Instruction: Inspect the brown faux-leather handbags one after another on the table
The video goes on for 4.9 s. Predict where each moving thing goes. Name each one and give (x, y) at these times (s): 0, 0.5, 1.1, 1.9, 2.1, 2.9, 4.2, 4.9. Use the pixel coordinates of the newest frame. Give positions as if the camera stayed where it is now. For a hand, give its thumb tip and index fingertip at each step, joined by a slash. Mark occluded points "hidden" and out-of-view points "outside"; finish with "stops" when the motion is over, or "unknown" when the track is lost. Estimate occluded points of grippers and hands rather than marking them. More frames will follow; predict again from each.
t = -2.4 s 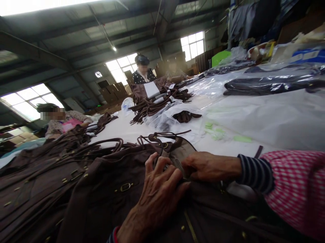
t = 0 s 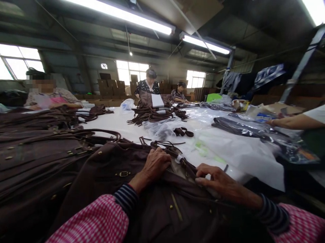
brown faux-leather handbag: (150, 196) (150, 195) (152, 197) (151, 190) (152, 192) (151, 194) (151, 194) (135, 174)
right hand: (198, 180)/(200, 183) (188, 169)/(188, 166) (188, 153)/(189, 147) (203, 153)/(204, 155) (201, 151)/(205, 155) (211, 163)/(220, 169) (208, 159)/(211, 162) unknown

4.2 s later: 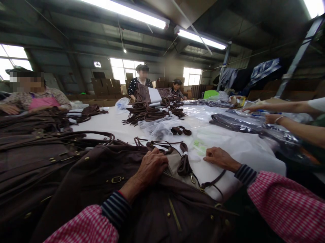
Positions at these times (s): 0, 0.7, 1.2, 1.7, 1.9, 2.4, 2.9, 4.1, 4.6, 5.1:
brown faux-leather handbag: (147, 200) (131, 177) (132, 182) (151, 198) (151, 204) (150, 204) (150, 203) (150, 205) (150, 207) (150, 209)
bundled brown strap with white band: (184, 159) (184, 159) (184, 159) (182, 159) (181, 159) (190, 159) (196, 159) (188, 160) (184, 159) (183, 160)

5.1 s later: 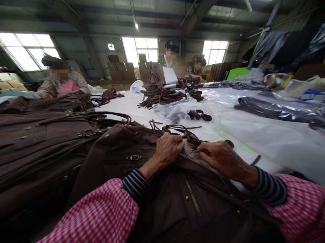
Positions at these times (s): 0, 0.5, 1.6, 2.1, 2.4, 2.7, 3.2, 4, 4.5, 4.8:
bundled brown strap with white band: (201, 144) (201, 143) (221, 150) (221, 150) (221, 150) (221, 150) (196, 143) (225, 149) stops
left hand: (183, 143)/(181, 147) (183, 143)/(182, 146) (186, 146)/(184, 150) (184, 147)/(184, 146) (179, 146)/(184, 145) (180, 149)/(181, 149) (182, 146)/(181, 147) (187, 147)/(187, 144) (177, 150)/(184, 142) (176, 148)/(180, 149)
right hand: (202, 152)/(199, 155) (199, 152)/(196, 155) (193, 152)/(190, 156) (188, 149)/(185, 151) (188, 149)/(184, 153) (189, 150)/(186, 154) (200, 152)/(197, 151) (187, 138)/(190, 139) (188, 143)/(191, 144) (190, 142)/(192, 144)

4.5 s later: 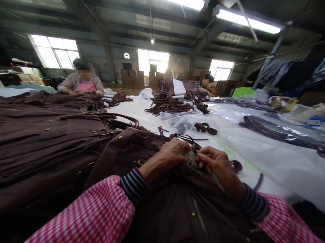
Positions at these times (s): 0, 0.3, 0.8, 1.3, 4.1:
brown faux-leather handbag: (170, 194) (169, 194) (169, 195) (170, 194) (163, 182)
left hand: (183, 160)/(190, 152) (183, 158)/(187, 159) (185, 155)/(185, 154) (206, 158)/(192, 162) (196, 153)/(192, 155)

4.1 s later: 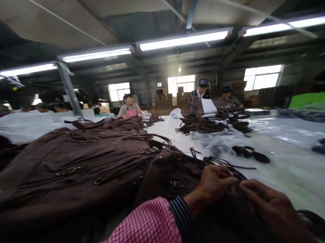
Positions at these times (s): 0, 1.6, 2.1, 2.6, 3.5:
brown faux-leather handbag: (201, 209) (206, 215) (200, 209) (206, 216) (221, 224)
left hand: (240, 182)/(235, 183) (241, 188)/(240, 188) (239, 186)/(238, 187) (238, 186)/(238, 187) (225, 206)/(237, 219)

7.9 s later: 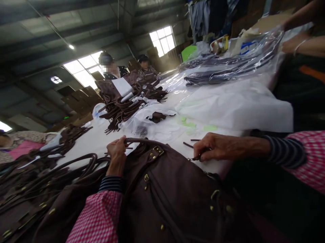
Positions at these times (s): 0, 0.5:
left hand: (126, 135)/(126, 140) (128, 119)/(133, 122)
right hand: (203, 162)/(202, 165) (217, 184)/(211, 181)

